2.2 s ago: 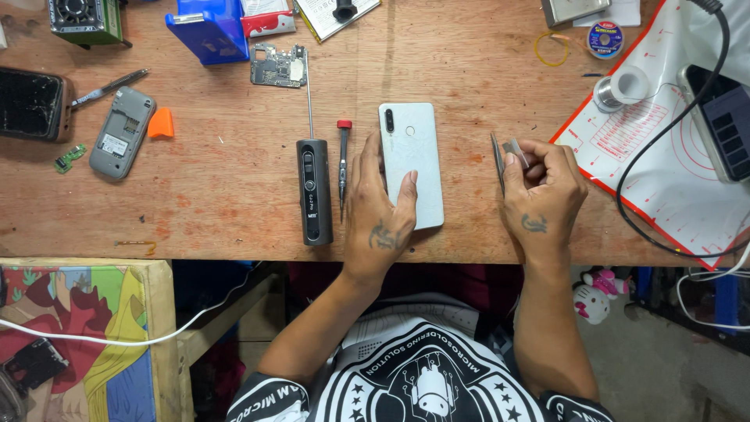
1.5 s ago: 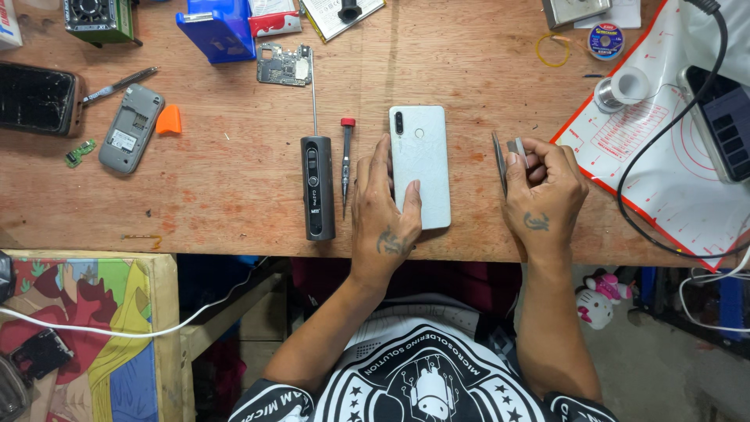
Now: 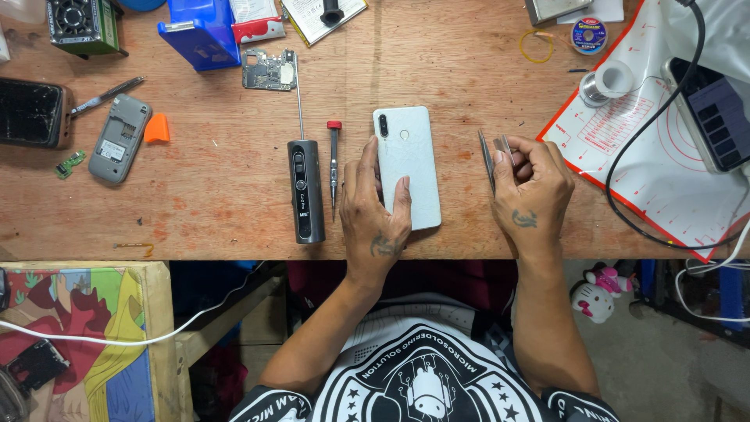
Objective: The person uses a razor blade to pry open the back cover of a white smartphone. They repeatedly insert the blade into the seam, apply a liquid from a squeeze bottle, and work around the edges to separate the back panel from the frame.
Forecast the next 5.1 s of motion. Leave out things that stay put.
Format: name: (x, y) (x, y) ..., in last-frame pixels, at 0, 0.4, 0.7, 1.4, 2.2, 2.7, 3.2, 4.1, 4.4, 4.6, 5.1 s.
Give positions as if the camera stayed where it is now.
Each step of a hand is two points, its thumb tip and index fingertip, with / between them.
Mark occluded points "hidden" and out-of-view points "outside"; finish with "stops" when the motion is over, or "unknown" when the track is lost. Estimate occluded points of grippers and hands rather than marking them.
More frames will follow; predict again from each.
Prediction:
razor blade: (505, 149) (507, 145) (475, 162) (442, 178) stops
left hand: (405, 179)/(371, 137) (407, 180)/(371, 137) (398, 171)/(386, 151) (396, 175)/(376, 155) (395, 174)/(377, 154) (397, 175)/(379, 157) (391, 173)/(378, 154) (386, 168)/(387, 154) stops
right hand: (499, 152)/(508, 140) (502, 149)/(511, 142) (476, 171)/(484, 164) (444, 186)/(453, 172) (442, 185)/(453, 172) (440, 185)/(449, 175) (440, 188)/(448, 187) (441, 194)/(446, 188) (442, 191)/(446, 187) stops

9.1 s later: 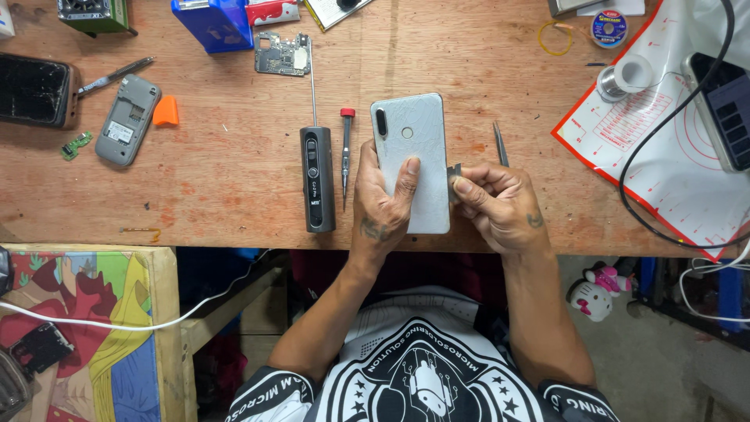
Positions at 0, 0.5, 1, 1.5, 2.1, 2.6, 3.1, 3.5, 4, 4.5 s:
razor blade: (454, 177) (456, 173) (454, 174) (456, 174) (460, 179) (474, 186) (455, 195) stops
right hand: (461, 184)/(455, 182) (459, 178)/(461, 170) (456, 182)/(460, 177) (461, 182)/(460, 173) (463, 182)/(460, 173) (480, 192)/(484, 186) (458, 200)/(461, 193) stops

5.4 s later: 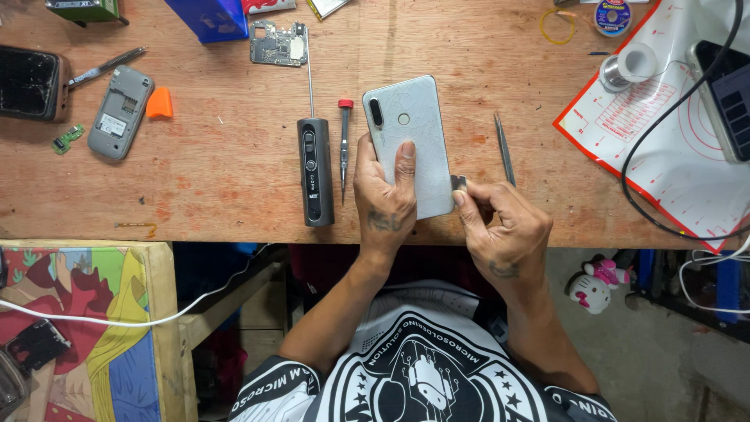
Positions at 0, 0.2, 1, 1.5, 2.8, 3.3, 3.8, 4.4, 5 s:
razor blade: (458, 185) (459, 184) (456, 190) (458, 187) (457, 157) (459, 157) (459, 159) (454, 167) (454, 171)
left hand: (412, 143)/(405, 135) (411, 144)/(404, 136) (410, 144)/(409, 133) (410, 144)/(406, 131) (407, 143)/(407, 128) (413, 145)/(411, 138) (401, 152)/(392, 131) (401, 152)/(390, 128) (410, 152)/(388, 125)
right hand: (457, 191)/(466, 186) (460, 191)/(467, 186) (461, 197)/(459, 190) (462, 194)/(460, 187) (463, 178)/(462, 157) (455, 189)/(452, 171) (461, 169)/(475, 162) (458, 178)/(466, 171) (457, 182)/(462, 172)

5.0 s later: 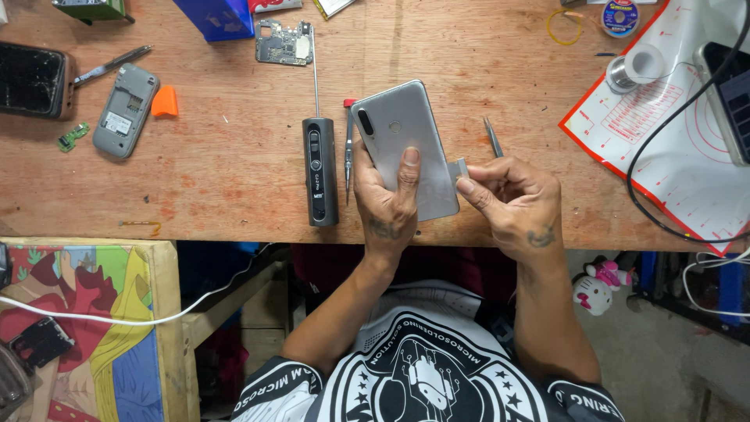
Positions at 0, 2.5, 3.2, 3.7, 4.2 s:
black and orange pry tool: hidden hidden (598, 81) (536, 104) (599, 184)
left hand: (414, 151)/(392, 125) (468, 170)/(402, 143) (470, 170)/(408, 138) stops
right hand: (460, 182)/(465, 172) outside (657, 91)/(664, 81) (543, 105)/(544, 94) (574, 186)/(576, 152)

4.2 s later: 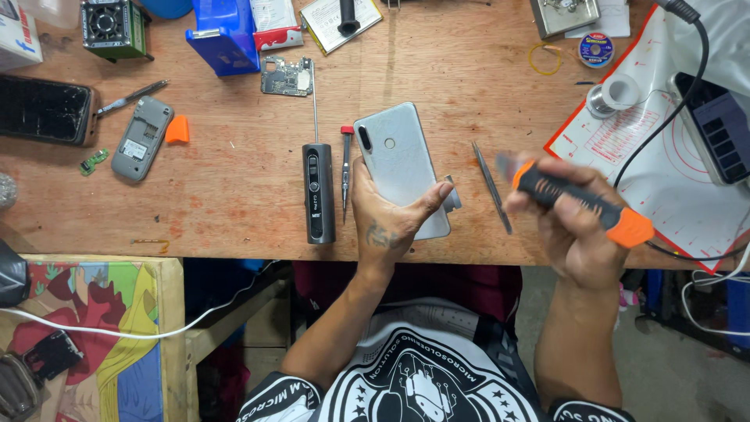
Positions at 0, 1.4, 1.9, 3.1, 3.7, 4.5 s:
razor blade: (451, 196) (452, 205) (451, 197) (484, 94) stops
black and orange pry tool: (577, 200) (517, 205) (510, 187) (489, 198) (492, 187) (508, 182)
left hand: (453, 185)/(399, 157) (456, 194)/(406, 156) (447, 183)/(407, 158) (403, 159)/(399, 162) (384, 163)/(379, 143) (399, 159)/(399, 161)
right hand: (553, 203)/(553, 171) (486, 215)/(480, 202) (506, 196)/(499, 160) (482, 105)/(487, 86) (494, 218)/(469, 204) (469, 201)/(464, 200)

